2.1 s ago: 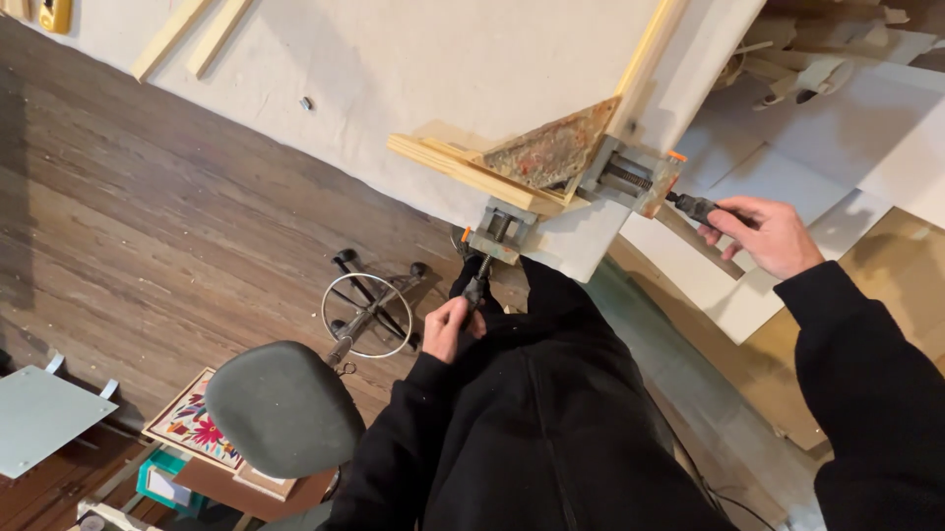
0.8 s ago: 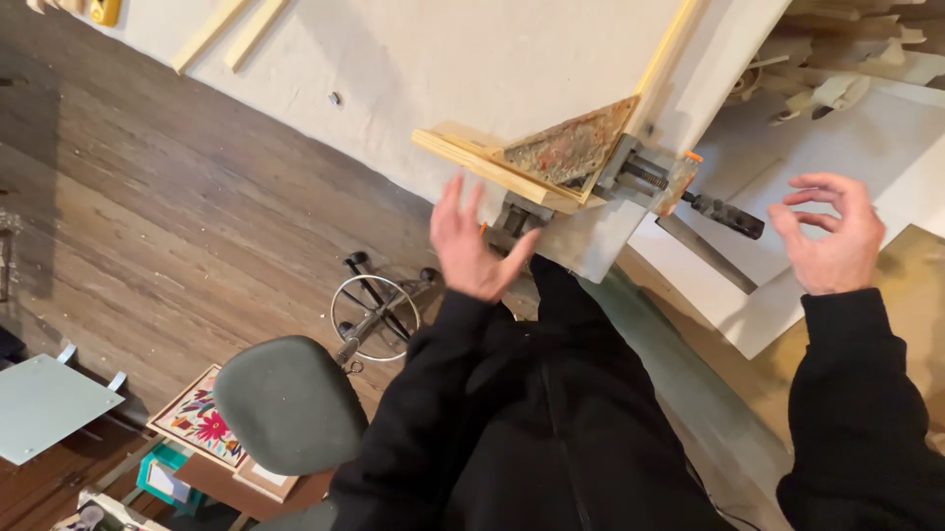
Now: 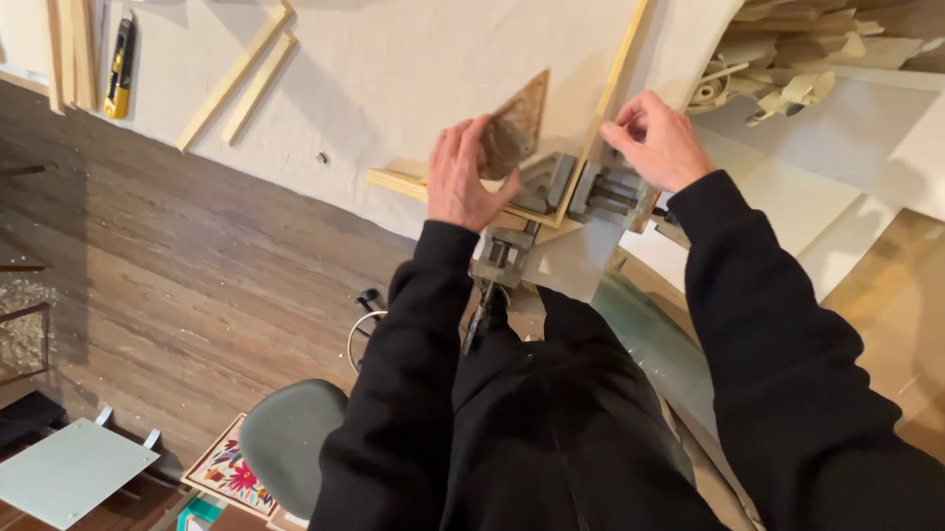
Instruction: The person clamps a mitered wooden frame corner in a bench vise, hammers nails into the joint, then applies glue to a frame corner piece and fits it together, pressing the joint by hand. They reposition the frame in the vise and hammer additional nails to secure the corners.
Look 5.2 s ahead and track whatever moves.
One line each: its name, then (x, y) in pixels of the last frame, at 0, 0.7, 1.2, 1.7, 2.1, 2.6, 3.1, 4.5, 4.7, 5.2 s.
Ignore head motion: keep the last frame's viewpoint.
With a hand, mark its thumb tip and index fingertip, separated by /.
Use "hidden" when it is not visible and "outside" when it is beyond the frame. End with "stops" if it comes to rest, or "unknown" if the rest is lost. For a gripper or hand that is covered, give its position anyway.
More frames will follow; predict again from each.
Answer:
triangular wooden block: (514, 127) (602, 129) stops
L-shaped wooden frame corner: (589, 148) (566, 216) (193, 495) outside outside outside outside outside outside (157, 331)
left hand: (516, 174)/(485, 112) (480, 252)/(485, 220) outside outside outside outside outside outside outside (146, 342)/(110, 324)
right hand: (606, 127)/(626, 123) (620, 118)/(631, 93) (279, 530)/(287, 446) outside outside outside outside outside outside (563, 394)/(553, 374)

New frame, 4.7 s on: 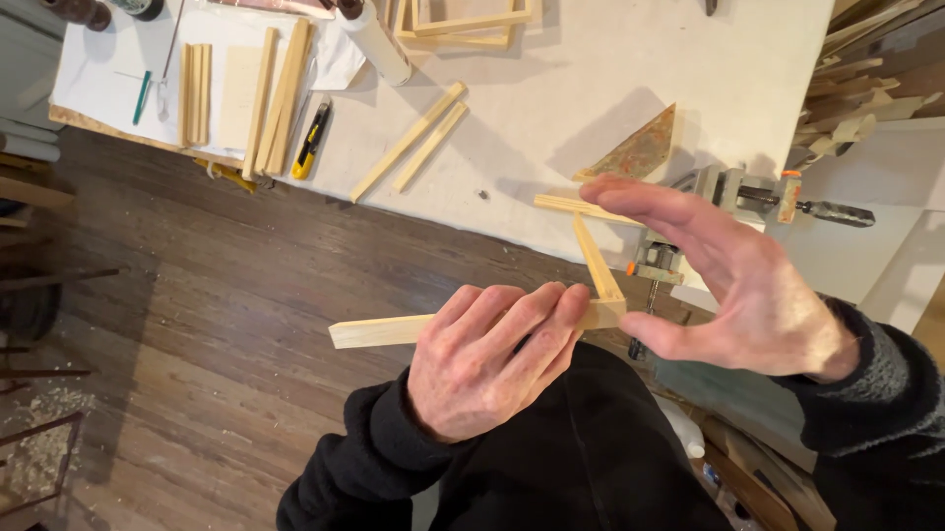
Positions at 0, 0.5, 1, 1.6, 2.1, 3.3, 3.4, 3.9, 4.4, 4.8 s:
L-shaped wooden frame corner: (532, 319) (434, 227) (466, 157) (469, 146) stops
yellow and black utility knife: (312, 140) (312, 140) (312, 140) (312, 140) (312, 140) (312, 140) (312, 140) (432, 213) (735, 298) (741, 274)
left hand: (566, 327)/(579, 286) (360, 279)/(345, 259) (430, 235)/(418, 223) (429, 246)/(412, 239) (476, 209)/(504, 180) (398, 189)/(384, 166) (351, 148)/(324, 122) (435, 220)/(434, 209) (687, 275)/(693, 252) (664, 259)/(683, 235)
right hand: (633, 320)/(613, 198) (688, 238)/(678, 231) (689, 280)/(673, 324) (589, 347)/(587, 348) (507, 307)/(506, 259) (551, 240)/(552, 235) (558, 269)/(553, 276) (554, 259)/(549, 220) (710, 277)/(719, 255) (721, 260)/(728, 241)

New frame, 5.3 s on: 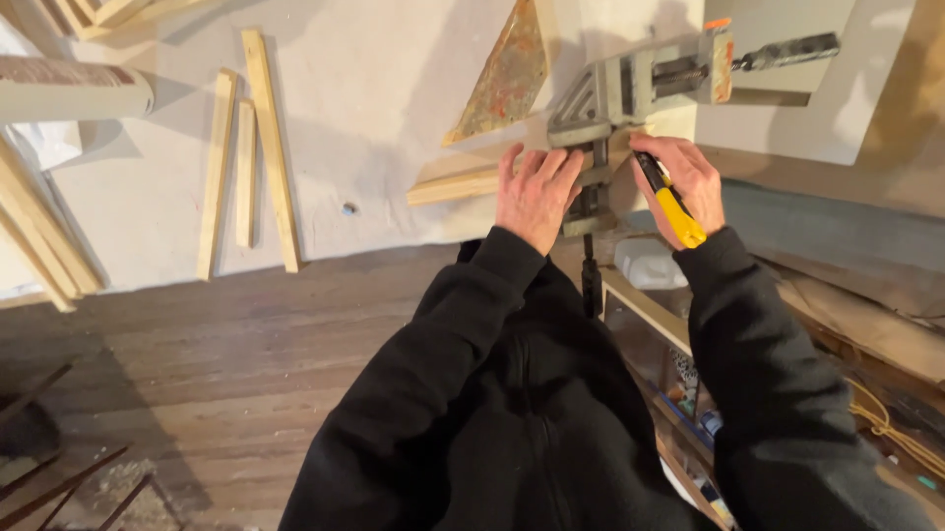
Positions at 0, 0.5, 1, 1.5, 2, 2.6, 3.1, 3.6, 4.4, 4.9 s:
yellow and black utility knife: (669, 199) (666, 199) (671, 202) (665, 209) (663, 207) (669, 214) (681, 240) (456, 321) (154, 276) (154, 276)
pair of mitered wooden strips: (232, 174) (232, 174) (232, 174) (232, 174) (232, 174) (232, 174) (232, 174) (232, 174) (232, 174) (238, 203)
left hand: (571, 186)/(578, 150) (570, 188)/(577, 153) (570, 190)/(576, 157) (571, 193)/(576, 161) (567, 190)/(575, 159) (568, 192)/(572, 156) (576, 245)/(564, 206) (360, 375)/(376, 372) (210, 354)/(197, 342) (253, 246)/(210, 220)
right hand: (633, 171)/(633, 150) (633, 171)/(632, 153) (634, 172)/(632, 154) (629, 178)/(629, 157) (631, 172)/(632, 154) (626, 181)/(628, 164) (627, 238)/(626, 221) (418, 338)/(405, 338) (119, 337)/(80, 331) (347, 350)/(346, 334)

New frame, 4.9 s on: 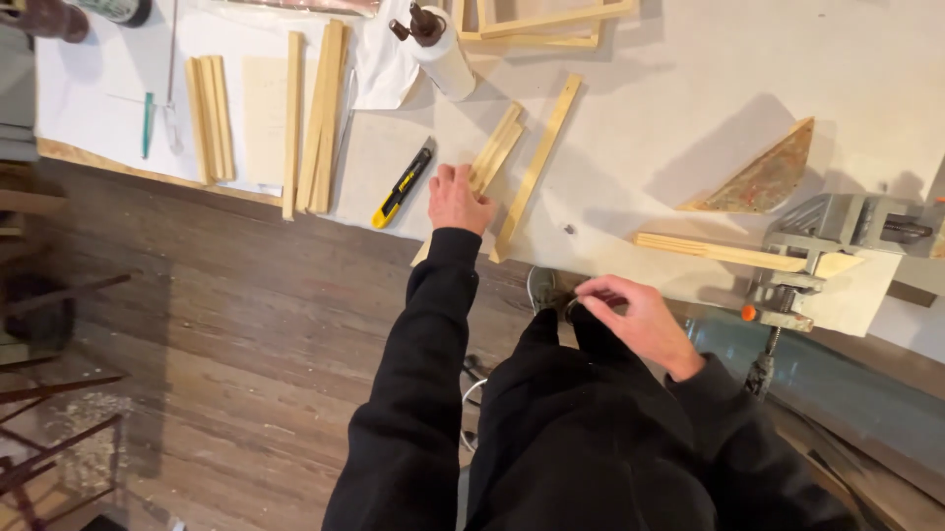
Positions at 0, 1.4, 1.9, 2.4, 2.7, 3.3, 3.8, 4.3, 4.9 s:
pair of mitered wooden strips: (483, 165) (694, 282) (577, 272) (531, 267) (512, 246) (509, 251) (512, 267) stops
left hand: (480, 202)/(466, 166) (712, 331)/(703, 278) (598, 313)/(571, 272) (537, 299)/(513, 254) (509, 282)/(492, 228) (501, 281)/(493, 228) (501, 298)/(492, 245) (507, 292)/(485, 243) (532, 278)/(507, 220)
right hand: (584, 302)/(578, 292) (796, 262)/(789, 238) (791, 319)/(793, 284) (707, 356)/(702, 329) (675, 351)/(690, 335) (627, 351)/(619, 338) (557, 242)/(570, 220) (552, 237)/(567, 213) (540, 238)/(556, 222)

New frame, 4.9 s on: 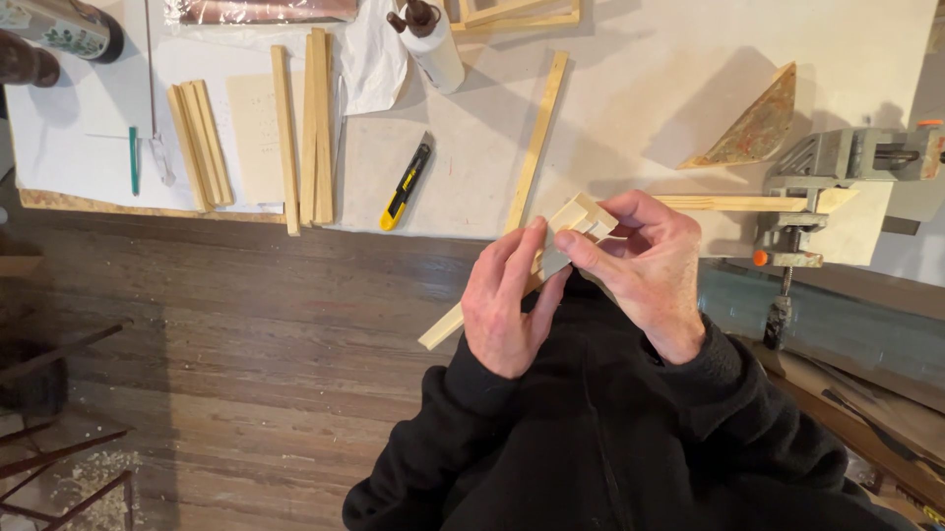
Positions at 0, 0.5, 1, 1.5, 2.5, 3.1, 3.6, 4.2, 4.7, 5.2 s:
pair of mitered wooden strips: (534, 263) (526, 267) (527, 270) (510, 275) (507, 280) (451, 319) (415, 373) (416, 383) (417, 388) (384, 411)
left hand: (562, 276)/(532, 220) (557, 278)/(531, 221) (553, 282)/(528, 226) (535, 283)/(524, 236) (534, 288)/(520, 241) (483, 319)/(449, 282) (444, 365)/(395, 343) (450, 379)/(395, 349) (450, 384)/(394, 350) (413, 377)/(371, 371)
right hand: (567, 234)/(580, 214) (571, 232)/(581, 212) (569, 237)/(576, 217) (594, 241)/(579, 229) (611, 243)/(578, 230) (529, 246)/(517, 254) (493, 313)/(470, 304) (474, 309)/(458, 306) (470, 311)/(454, 310) (439, 325)/(441, 321)

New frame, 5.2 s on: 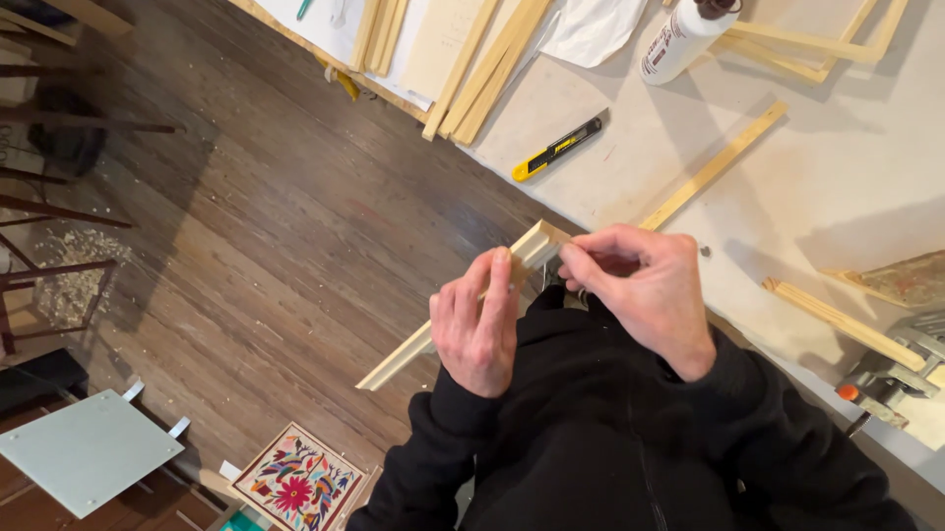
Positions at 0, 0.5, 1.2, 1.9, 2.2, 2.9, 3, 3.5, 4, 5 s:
pair of mitered wooden strips: (475, 295) (463, 284) (427, 283) (478, 255) (541, 250) (615, 267) (615, 269) (606, 266) (606, 269) (552, 271)
white glue bottle: (685, 40) (685, 40) (685, 40) (832, 94) outside outside outside outside outside (827, 41)
left hand: (511, 283)/(501, 249) (497, 274)/(486, 232) (458, 275)/(432, 232) (513, 254)/(503, 202) (576, 261)/(579, 206) (644, 296)/(672, 234) (646, 302)/(677, 237) (638, 304)/(671, 238) (637, 307)/(672, 243) (583, 306)/(608, 244)
right hand: (569, 249)/(568, 248) (574, 229)/(576, 259) (704, 21)/(627, 12) (799, 124)/(820, 75) outside outside outside outside outside (764, 101)/(837, 22)

